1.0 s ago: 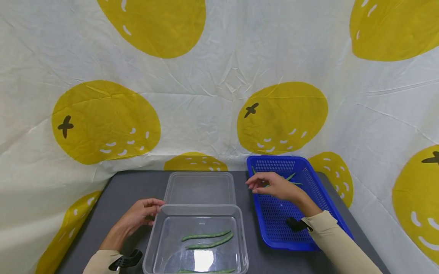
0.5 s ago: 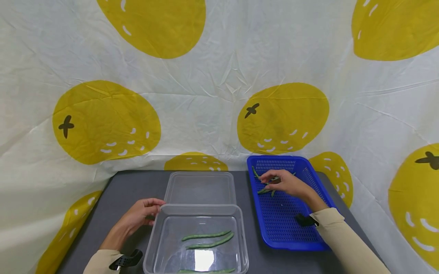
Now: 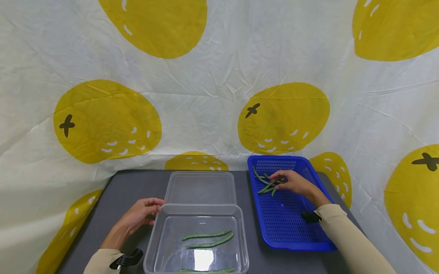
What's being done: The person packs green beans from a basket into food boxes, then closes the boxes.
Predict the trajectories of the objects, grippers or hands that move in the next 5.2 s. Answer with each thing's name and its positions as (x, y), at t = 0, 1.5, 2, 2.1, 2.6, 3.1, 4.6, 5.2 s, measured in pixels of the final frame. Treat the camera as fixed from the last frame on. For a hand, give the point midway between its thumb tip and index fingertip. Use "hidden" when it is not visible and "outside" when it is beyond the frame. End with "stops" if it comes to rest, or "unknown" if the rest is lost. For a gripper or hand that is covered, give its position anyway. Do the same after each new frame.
green bean: (279, 185) (283, 190) (280, 191) (280, 191) (282, 190) (279, 190) (257, 201) (244, 203)
right hand: (278, 185) (286, 189) (285, 190) (285, 191) (286, 191) (282, 191) (261, 206) (246, 208)

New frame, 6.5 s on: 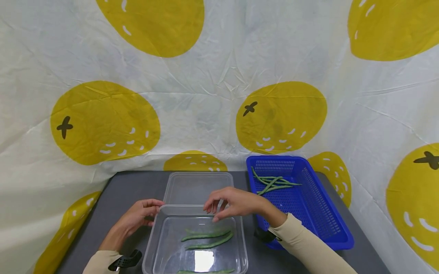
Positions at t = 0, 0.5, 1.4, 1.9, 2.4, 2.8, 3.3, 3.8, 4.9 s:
green bean: (206, 234) (208, 246) stops
right hand: (213, 217) (232, 207) (262, 184) (269, 184) (274, 184) (275, 186) (275, 185) (277, 187) (283, 189)

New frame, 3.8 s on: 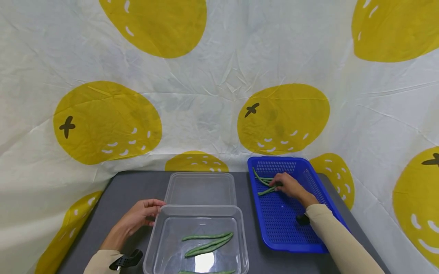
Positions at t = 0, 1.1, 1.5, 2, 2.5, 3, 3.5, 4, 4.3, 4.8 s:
green bean: (275, 186) (278, 188) (276, 187) (267, 187) (259, 191) (250, 194) (242, 197) (233, 203) (227, 206) (216, 218)
right hand: (278, 188) (284, 190) (282, 189) (272, 190) (262, 194) (253, 198) (245, 202) (237, 207) (231, 211) (219, 223)

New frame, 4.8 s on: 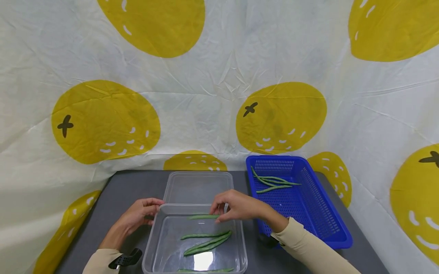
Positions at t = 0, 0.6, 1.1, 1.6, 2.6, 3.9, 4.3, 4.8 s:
green bean: (215, 217) (203, 233) stops
right hand: (217, 222) (220, 217) (238, 199) (257, 182) (274, 185) (282, 196) (283, 194) (281, 190)

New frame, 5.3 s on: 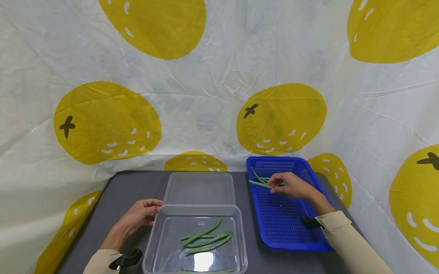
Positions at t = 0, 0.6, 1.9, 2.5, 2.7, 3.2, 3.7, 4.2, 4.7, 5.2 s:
green bean: (270, 187) (260, 191) (236, 202) (222, 210) (217, 215) (215, 227) stops
right hand: (274, 191) (264, 195) (239, 206) (225, 215) (221, 219) (221, 217) (233, 207) (244, 199) (253, 191) (262, 184)

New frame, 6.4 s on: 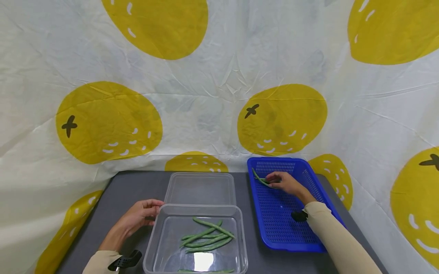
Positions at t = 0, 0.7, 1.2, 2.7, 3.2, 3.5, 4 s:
green bean: (263, 183) (267, 192) (269, 194) (266, 188) (258, 195) (254, 200) (247, 204)
right hand: (273, 184) (272, 192) (276, 196) (271, 190) (262, 196) (258, 199) (250, 204)

